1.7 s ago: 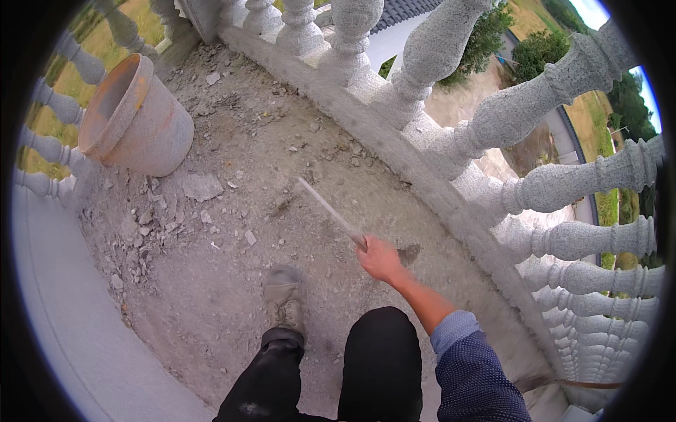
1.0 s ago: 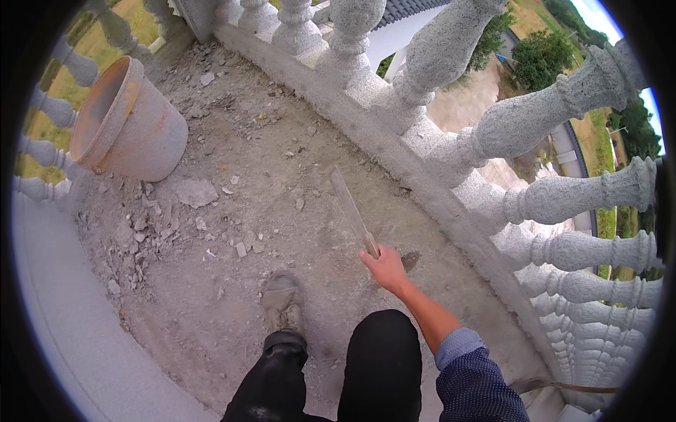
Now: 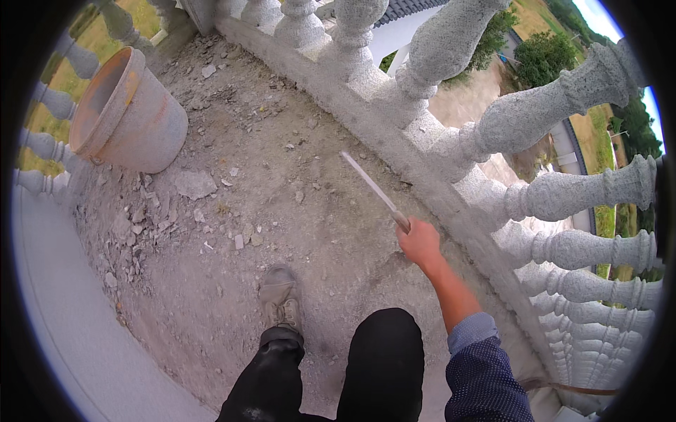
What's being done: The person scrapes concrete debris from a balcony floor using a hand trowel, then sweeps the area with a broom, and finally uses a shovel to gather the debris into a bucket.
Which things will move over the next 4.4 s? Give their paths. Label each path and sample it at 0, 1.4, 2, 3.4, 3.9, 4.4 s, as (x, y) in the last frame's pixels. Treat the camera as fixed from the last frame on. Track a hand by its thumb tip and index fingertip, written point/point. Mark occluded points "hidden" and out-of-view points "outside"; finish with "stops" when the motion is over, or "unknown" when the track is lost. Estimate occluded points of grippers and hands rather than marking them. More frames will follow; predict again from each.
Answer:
metal hand trowel: (375, 190) (341, 134) (343, 143) (323, 211) (324, 198) (320, 197)
right hand: (404, 226)/(408, 227) (355, 181)/(359, 180) (335, 191)/(342, 190) (335, 239)/(328, 261) (335, 234)/(322, 256) (331, 227)/(320, 250)

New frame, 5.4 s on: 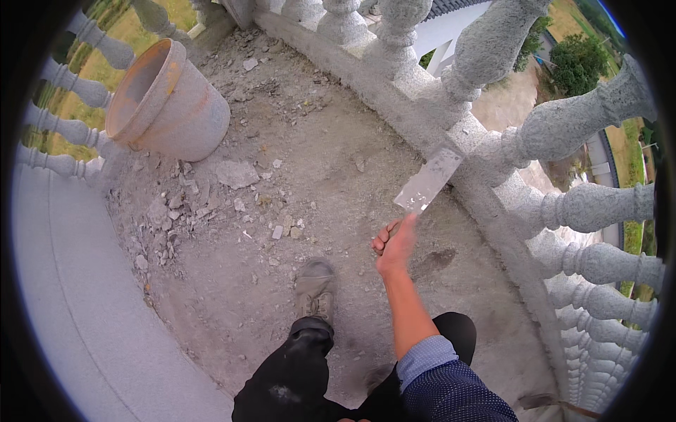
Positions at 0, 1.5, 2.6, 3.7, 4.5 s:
metal hand trowel: (425, 185) (385, 172) (312, 210) (297, 225) (294, 215)
right hand: (400, 214)/(385, 233) (376, 207)/(363, 231) (333, 230)/(339, 255) (323, 238)/(333, 258) (324, 238)/(335, 233)

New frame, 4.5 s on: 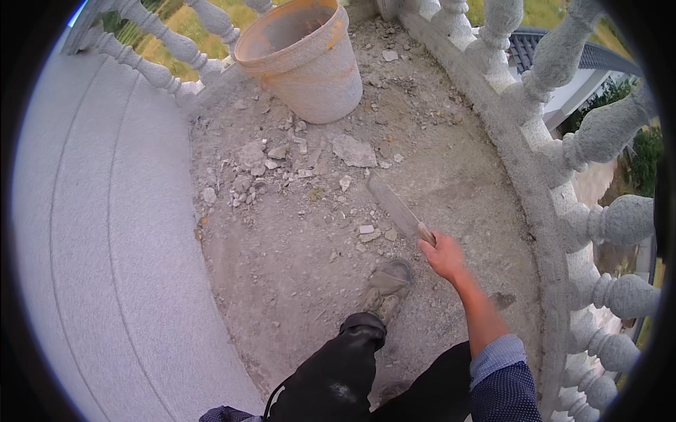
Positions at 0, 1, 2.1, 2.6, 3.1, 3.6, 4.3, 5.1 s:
metal hand trowel: (399, 211) (426, 217) (352, 234) (366, 239) (399, 326) outside outside outside
left hand: outside outside outside outside (339, 400)/(349, 398) outside unknown
right hand: (420, 243)/(429, 242) (431, 260)/(434, 260) (337, 275)/(348, 272) (340, 277)/(348, 274) (363, 354)/(370, 351) outside outside outside

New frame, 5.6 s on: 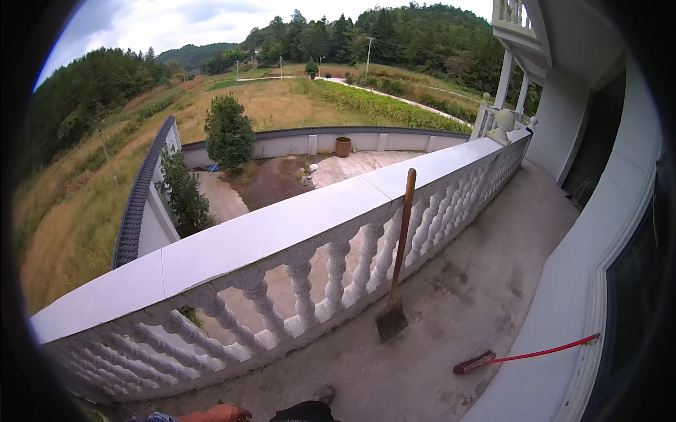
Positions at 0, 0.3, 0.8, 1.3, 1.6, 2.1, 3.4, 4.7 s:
metal hand trowel: hidden hidden hidden hidden (442, 396) (456, 392) (482, 397) (498, 348)
red-handled broom: (528, 354) (528, 354) (528, 354) (528, 354) (528, 354) (528, 354) (536, 364) (495, 324)
left hand: (248, 421)/(247, 419) (265, 397)/(262, 399) (316, 383)/(313, 384) (450, 351)/(446, 352) (399, 345)/(395, 347) (369, 312)/(363, 314) (567, 351)/(571, 345) (563, 286)/(565, 287)
right hand: outside (396, 421)/(398, 421) (415, 419)/(418, 415) (433, 404)/(432, 408) (436, 399)/(436, 403) (450, 390)/(444, 397) (474, 385)/(469, 387) (503, 332)/(505, 329)

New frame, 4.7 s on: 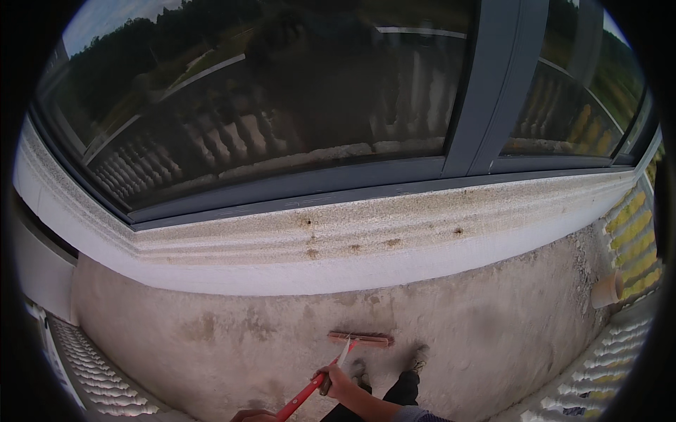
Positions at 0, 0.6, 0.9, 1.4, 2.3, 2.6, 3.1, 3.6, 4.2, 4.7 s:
metal hand trowel: (340, 360) (320, 369) (378, 352) (478, 328) (366, 344) (470, 321) (369, 361) (490, 307) (387, 361) (438, 354)
red-handled broom: (315, 384) (309, 372) (357, 356) (454, 342) (345, 349) (441, 337) (361, 352) (459, 321) (376, 351) (408, 357)
left hand: outside outside (293, 419)/(281, 418) (392, 375)/(386, 372) outside/(274, 421) (388, 366)/(381, 363) outside (421, 350)/(409, 350) (291, 417)/(281, 418) (357, 399)/(342, 400)
right hand: (317, 370)/(314, 372) (296, 377)/(295, 378) (350, 358)/(351, 360) (457, 333)/(457, 333) (343, 354)/(345, 355) (449, 325)/(449, 326) (348, 363)/(349, 365) (471, 307)/(471, 310) (362, 359)/(363, 362) (420, 350)/(419, 352)

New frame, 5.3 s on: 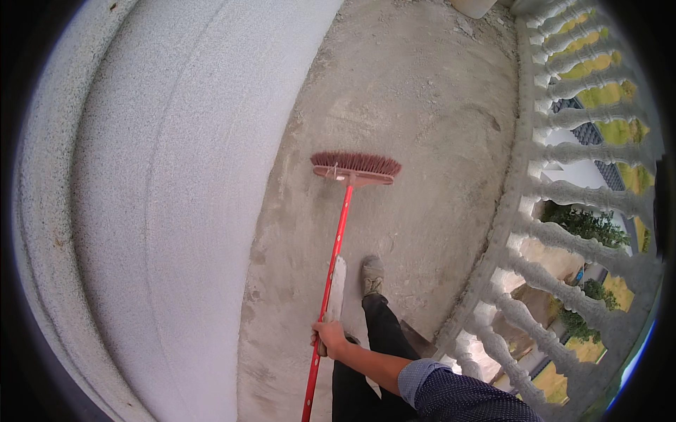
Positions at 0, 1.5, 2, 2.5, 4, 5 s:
metal hand trowel: (336, 293) (407, 287) (419, 146) (354, 363) (452, 212) (445, 186)
red-handled broom: (328, 285) (444, 282) (490, 164) (375, 377) (485, 273) (491, 221)
left hand: outside (507, 321)/(449, 322) unknown
right hand: (313, 324)/(315, 326) (407, 271)/(405, 274) (419, 123)/(413, 123) (353, 343)/(350, 345) (436, 192)/(427, 194) (431, 159)/(422, 157)

